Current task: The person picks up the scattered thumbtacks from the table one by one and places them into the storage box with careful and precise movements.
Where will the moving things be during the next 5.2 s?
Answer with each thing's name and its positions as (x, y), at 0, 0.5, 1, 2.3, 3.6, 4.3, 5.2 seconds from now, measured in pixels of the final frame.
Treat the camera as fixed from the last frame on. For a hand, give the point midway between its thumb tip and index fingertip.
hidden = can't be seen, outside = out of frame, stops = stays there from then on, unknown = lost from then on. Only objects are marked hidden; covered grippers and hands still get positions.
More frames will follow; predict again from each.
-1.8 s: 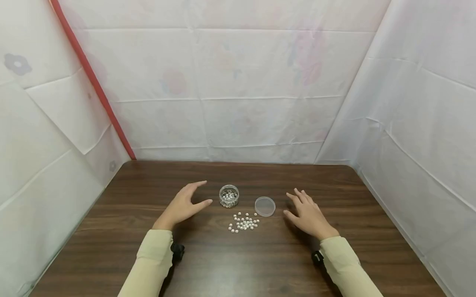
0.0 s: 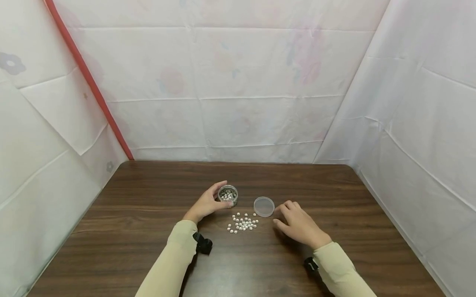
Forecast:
silver thumbtack: (254, 214) (254, 214) (254, 214) (255, 214) (251, 205) (242, 195) (233, 192)
right hand: (268, 218) (257, 224) (252, 219) (249, 215) (246, 204) (236, 196) (227, 194)

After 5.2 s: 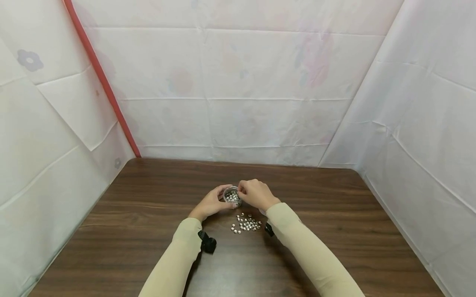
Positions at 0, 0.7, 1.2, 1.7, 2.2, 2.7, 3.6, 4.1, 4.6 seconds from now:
silver thumbtack: (260, 223) (260, 223) (260, 223) (260, 223) (260, 223) (260, 221) (257, 211) (251, 202) (243, 196)
right hand: (232, 194) (232, 194) (233, 192) (246, 206) (254, 221) (255, 222) (251, 211) (246, 203) (238, 197)

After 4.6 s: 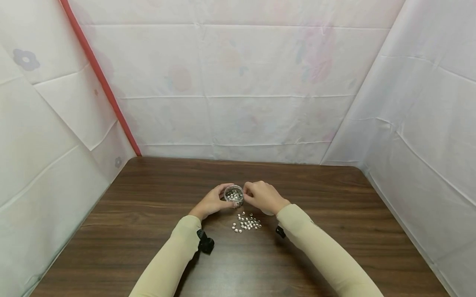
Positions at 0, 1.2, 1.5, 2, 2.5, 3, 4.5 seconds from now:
silver thumbtack: (251, 214) (251, 214) (251, 214) (251, 214) (251, 214) (251, 214) (251, 203)
right hand: (238, 196) (227, 191) (230, 191) (239, 199) (243, 212) (244, 215) (246, 203)

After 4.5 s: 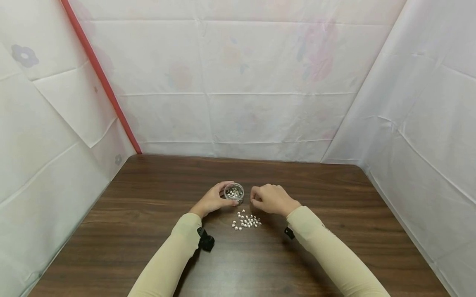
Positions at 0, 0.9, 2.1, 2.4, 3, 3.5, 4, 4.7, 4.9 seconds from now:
silver thumbtack: (251, 201) (239, 191) hidden hidden hidden hidden hidden hidden hidden
right hand: (246, 201) (233, 192) (225, 189) (228, 190) (241, 201) (248, 209) (252, 219) stops

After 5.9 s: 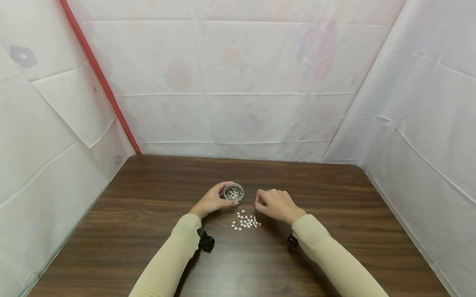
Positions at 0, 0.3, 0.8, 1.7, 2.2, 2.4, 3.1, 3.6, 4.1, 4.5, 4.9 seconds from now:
silver thumbtack: (256, 205) (252, 198) (246, 193) (237, 191) hidden hidden hidden hidden hidden hidden hidden
right hand: (252, 205) (247, 198) (241, 194) (231, 191) (227, 189) (229, 189) (245, 209) (252, 223) stops

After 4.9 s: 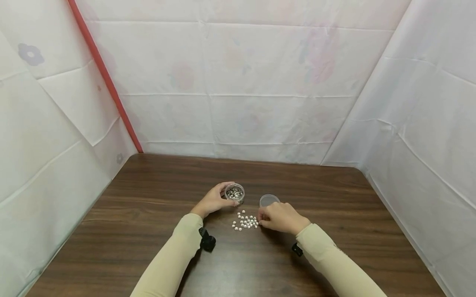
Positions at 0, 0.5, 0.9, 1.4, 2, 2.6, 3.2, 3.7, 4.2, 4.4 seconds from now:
silver thumbtack: (260, 222) (258, 213) (256, 205) (248, 195) (238, 190) (234, 190) hidden hidden hidden hidden
right hand: (255, 224) (254, 213) (252, 205) (243, 195) (232, 190) (228, 189) (231, 190) (239, 201) (246, 212) (248, 214)

